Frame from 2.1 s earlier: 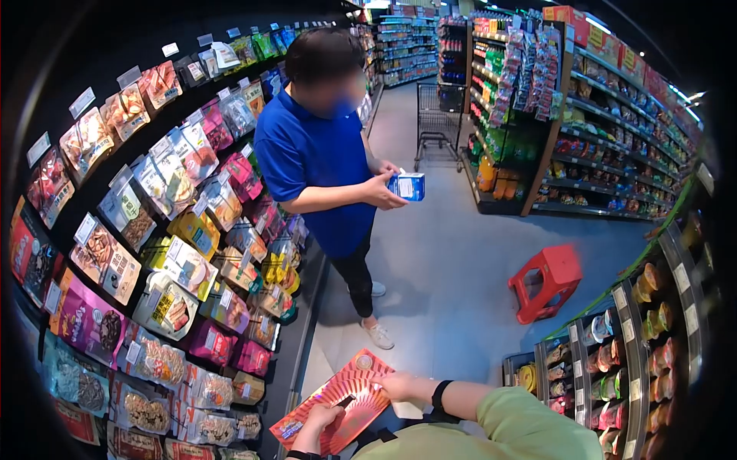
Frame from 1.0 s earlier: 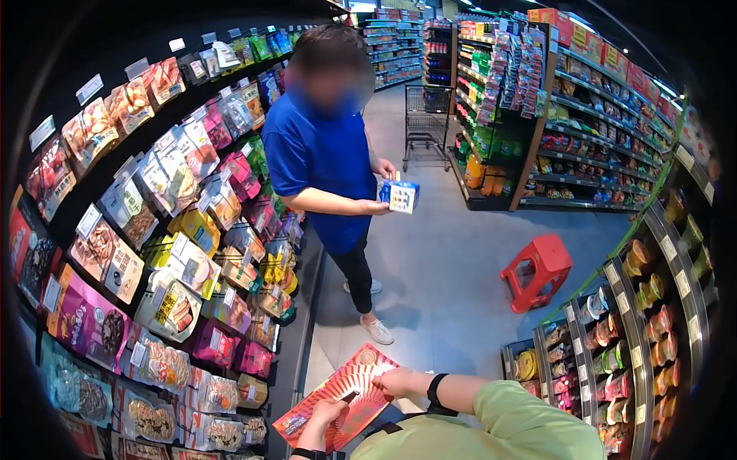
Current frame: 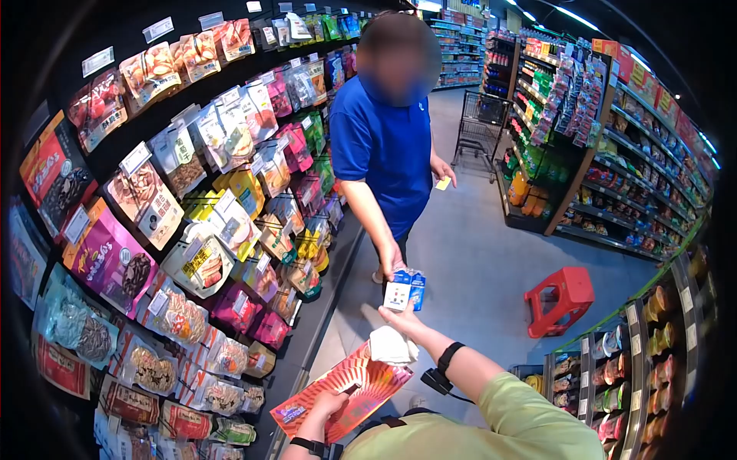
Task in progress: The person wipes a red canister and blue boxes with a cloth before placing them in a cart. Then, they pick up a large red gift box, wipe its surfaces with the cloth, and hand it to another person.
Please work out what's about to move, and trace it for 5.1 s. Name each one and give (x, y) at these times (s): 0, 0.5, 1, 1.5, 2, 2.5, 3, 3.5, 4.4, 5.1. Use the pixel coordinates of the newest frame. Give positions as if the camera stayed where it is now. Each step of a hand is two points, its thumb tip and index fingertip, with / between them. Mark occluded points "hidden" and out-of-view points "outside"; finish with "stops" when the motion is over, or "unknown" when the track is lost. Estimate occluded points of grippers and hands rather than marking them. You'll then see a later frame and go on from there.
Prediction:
white cloth: (391, 346) (410, 322) (406, 327) (401, 354) (398, 369) (397, 373) (396, 376) (402, 377) stops
right hand: (381, 308)/(410, 301) (419, 289)/(434, 293) (407, 292)/(418, 295) (391, 322)/(393, 332) (386, 350)/(389, 347) (385, 357)/(387, 351) (389, 368)/(389, 354) (393, 367)/(394, 361) stops

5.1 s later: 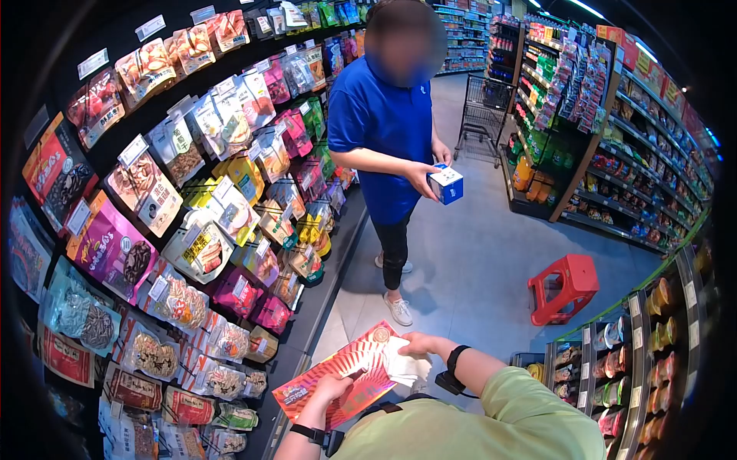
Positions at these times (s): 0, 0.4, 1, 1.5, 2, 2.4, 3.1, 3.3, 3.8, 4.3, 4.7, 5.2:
large red gift box: (348, 376) (348, 376) (346, 376) (349, 376) (347, 378) (345, 391) (346, 394) (345, 399) (354, 398) (395, 369) (422, 334) (433, 316)
white cloth: (407, 362) (408, 362) (407, 365) (409, 366) (408, 367) (414, 371) (410, 384) (406, 390) (392, 386) (437, 367) (501, 309) hidden
left hand: (349, 380)/(348, 385) (350, 379)/(348, 385) (351, 380)/(349, 386) (351, 382)/(349, 388) (347, 383)/(347, 389) (349, 393)/(347, 395) (348, 401)/(346, 407) (349, 406)/(346, 412) (367, 404)/(362, 403) (365, 369)/(363, 364) (343, 376)/(364, 374) (377, 368)/(396, 360)
right hand: (399, 353)/(397, 346) (398, 352)/(396, 344) (400, 354)/(397, 348) (402, 355)/(398, 348) (400, 356)/(398, 349) (413, 361)/(408, 353) (412, 376)/(398, 369) (406, 382)/(392, 377) (393, 396)/(387, 381) (411, 365)/(410, 355) (486, 289)/(489, 279) unknown

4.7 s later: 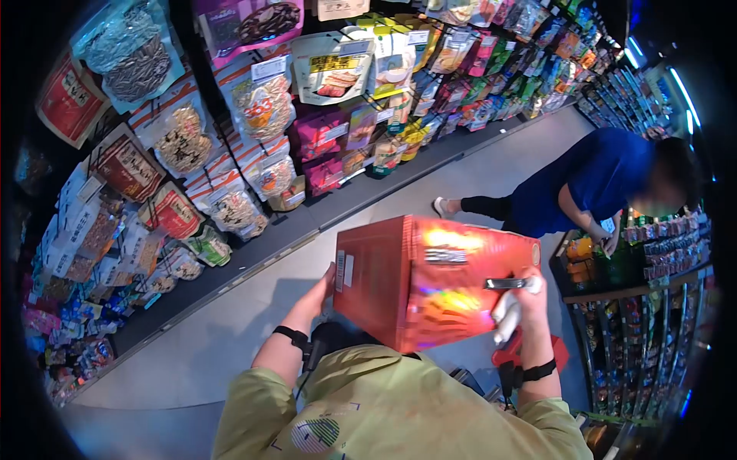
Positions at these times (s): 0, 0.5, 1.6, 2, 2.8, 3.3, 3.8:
large red gift box: (430, 279) (464, 274) (472, 286) (470, 292) (514, 278) (534, 283) (515, 295)
white cloth: (507, 315) hidden hidden hidden hidden hidden (510, 368)
left hand: (328, 262)/(343, 273) (388, 279)/(399, 284) (403, 294)/(419, 289) (394, 308)/(409, 303) (451, 287)/(454, 291) (481, 257)/(482, 265) (503, 243)/(494, 252)

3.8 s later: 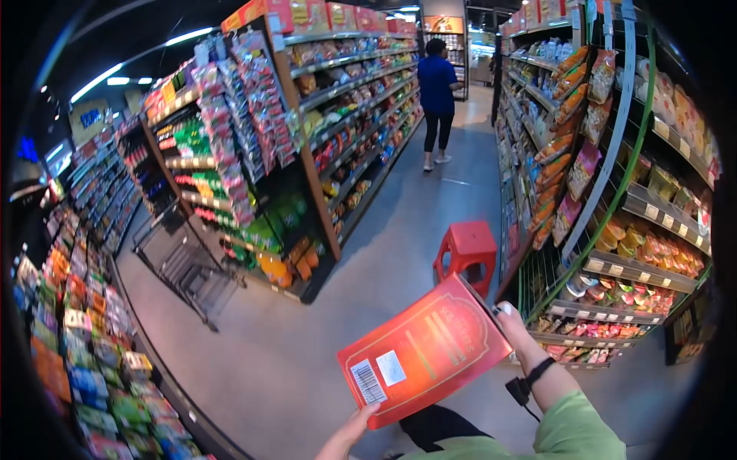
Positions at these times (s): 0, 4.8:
large red gift box: (424, 351) (480, 206)

